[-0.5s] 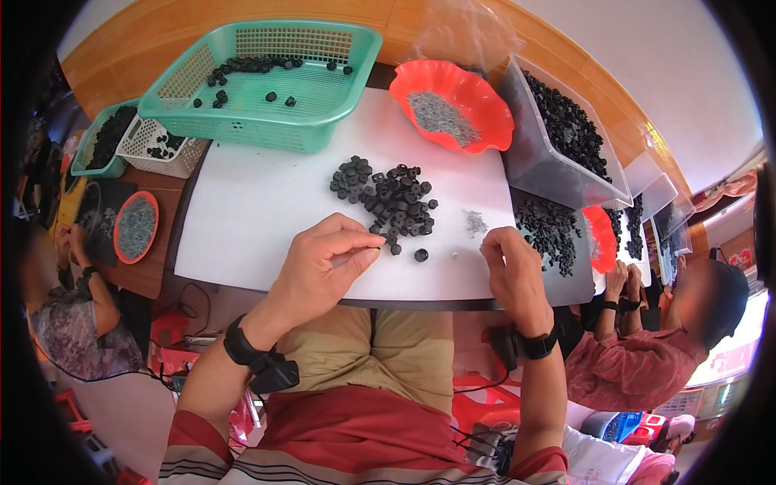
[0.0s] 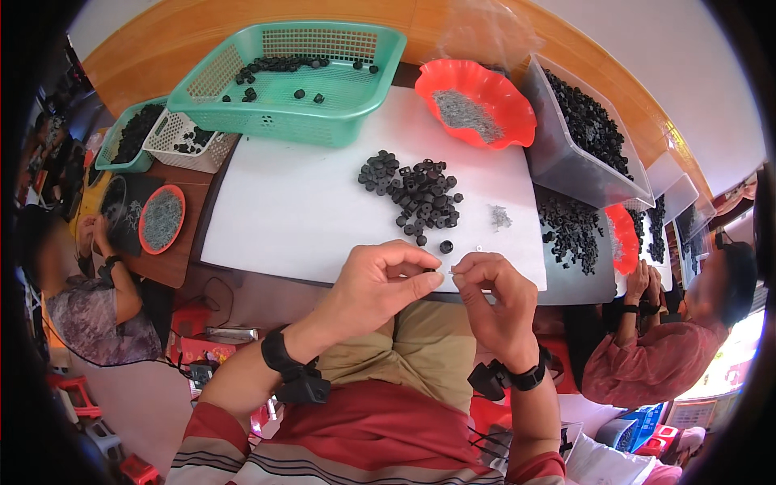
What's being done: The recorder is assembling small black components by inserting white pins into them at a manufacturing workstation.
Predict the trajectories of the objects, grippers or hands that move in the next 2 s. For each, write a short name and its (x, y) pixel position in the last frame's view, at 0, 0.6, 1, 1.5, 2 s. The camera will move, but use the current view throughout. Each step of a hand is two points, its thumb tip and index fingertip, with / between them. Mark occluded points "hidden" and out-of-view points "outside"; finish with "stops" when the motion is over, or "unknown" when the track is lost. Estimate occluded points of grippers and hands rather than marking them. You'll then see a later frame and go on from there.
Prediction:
small white pin: (451, 273) (445, 286) (448, 289) (436, 296) hidden
left hand: (435, 278)/(440, 267) (435, 288)/(442, 291) (430, 285)/(443, 292) (417, 276)/(434, 280) (422, 290)/(430, 286)
right hand: (460, 283)/(466, 280) (449, 299)/(452, 287) (449, 300)/(454, 291) (431, 303)/(441, 296) (432, 301)/(438, 293)

